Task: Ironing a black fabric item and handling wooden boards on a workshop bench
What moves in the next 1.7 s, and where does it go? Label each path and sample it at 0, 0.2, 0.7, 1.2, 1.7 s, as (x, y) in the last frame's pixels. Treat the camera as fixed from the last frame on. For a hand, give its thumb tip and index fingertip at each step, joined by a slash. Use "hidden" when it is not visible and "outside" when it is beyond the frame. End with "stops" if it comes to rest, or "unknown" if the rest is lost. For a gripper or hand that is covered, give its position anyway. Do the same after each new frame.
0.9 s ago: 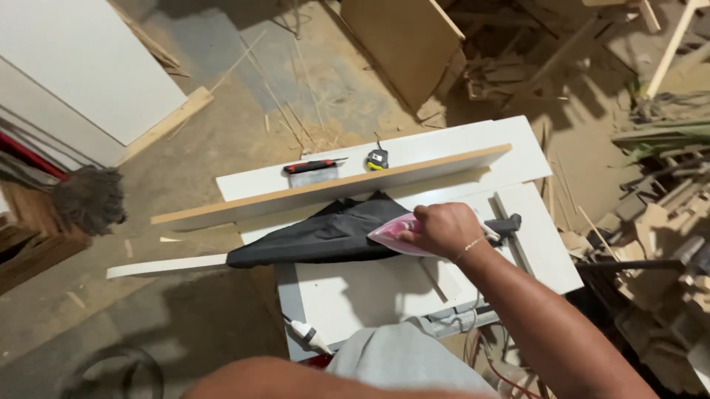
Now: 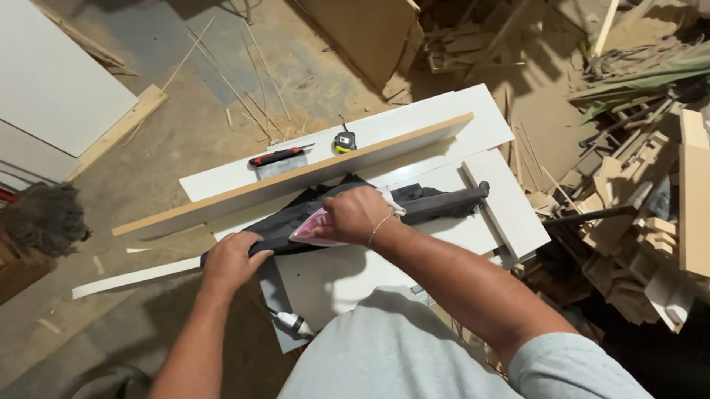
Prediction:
pink and white clothes iron: (338, 224) (358, 219) (399, 211) (379, 216) (367, 233)
right hand: (313, 237)/(335, 216) (336, 229)/(359, 213) (385, 216)/(406, 204) (361, 220)/(385, 209) (343, 229)/(364, 219)

